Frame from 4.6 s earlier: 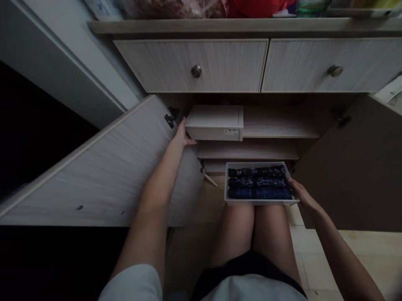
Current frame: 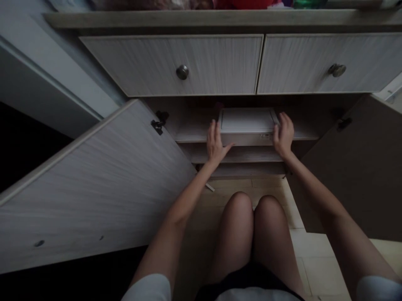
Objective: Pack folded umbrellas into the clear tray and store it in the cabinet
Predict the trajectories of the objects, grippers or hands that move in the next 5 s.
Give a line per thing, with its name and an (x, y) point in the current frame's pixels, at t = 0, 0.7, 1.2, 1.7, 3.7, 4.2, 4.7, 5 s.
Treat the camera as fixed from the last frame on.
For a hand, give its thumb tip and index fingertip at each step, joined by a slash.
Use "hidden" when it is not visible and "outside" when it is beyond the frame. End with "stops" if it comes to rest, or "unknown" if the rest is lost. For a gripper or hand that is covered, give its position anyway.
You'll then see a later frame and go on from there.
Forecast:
white plastic drawer case: (247, 126) (247, 119) (246, 116) (246, 115) (250, 117) (250, 117) hidden hidden
light wood cabinet door: (104, 192) (104, 192) (104, 192) (104, 192) (152, 177) (199, 151) (205, 142) (205, 139)
light wood cabinet door: (355, 171) (355, 171) (355, 171) (355, 171) hidden (313, 153) (300, 142) (299, 138)
left hand: (237, 141)/(225, 125) (246, 136)/(237, 120) (245, 128)/(237, 112) (243, 124)/(237, 109) (138, 232)/(134, 232) (230, 173)/(226, 173) (245, 144)/(243, 146) (246, 137)/(244, 139)
right hand: (273, 126)/(274, 113) (255, 131)/(256, 117) (253, 123)/(254, 110) (253, 119)/(254, 107) unknown

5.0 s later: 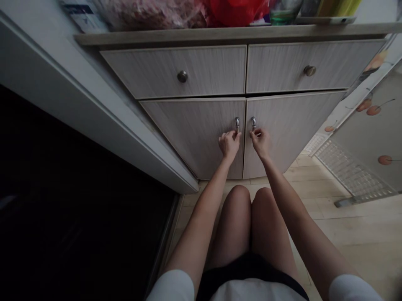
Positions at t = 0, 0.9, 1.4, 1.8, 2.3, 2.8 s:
left hand: (240, 133)/(238, 135) (239, 129)/(238, 130) (238, 133)/(233, 127) (226, 141)/(226, 127) (231, 149)/(230, 138) (238, 126)/(238, 123)
right hand: (251, 130)/(253, 134) (249, 126)/(250, 129) (253, 131)/(258, 122) (269, 142)/(272, 120) (260, 152)/(260, 135) (248, 123)/(250, 123)

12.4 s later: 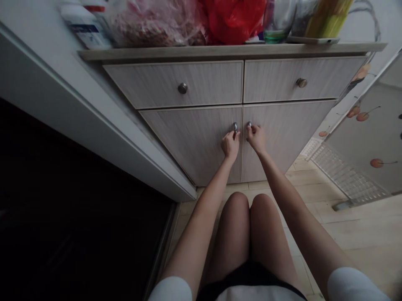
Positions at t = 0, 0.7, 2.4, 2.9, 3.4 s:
right hand: (247, 125)/(246, 129) (255, 128)/(254, 127) unknown

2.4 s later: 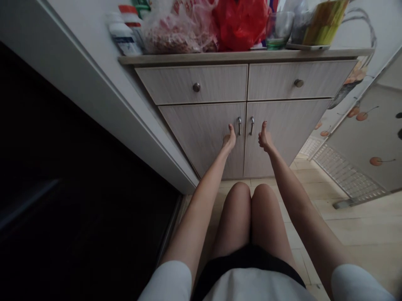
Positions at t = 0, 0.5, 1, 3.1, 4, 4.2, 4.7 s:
clear plastic tray: (257, 122) (257, 122) (257, 122) (257, 122) (258, 121) (261, 119) (258, 154)
light wood cabinet door: (207, 138) (207, 138) (208, 143) (140, 168) stops
light wood cabinet door: (283, 135) (282, 136) (283, 140) (337, 158) stops

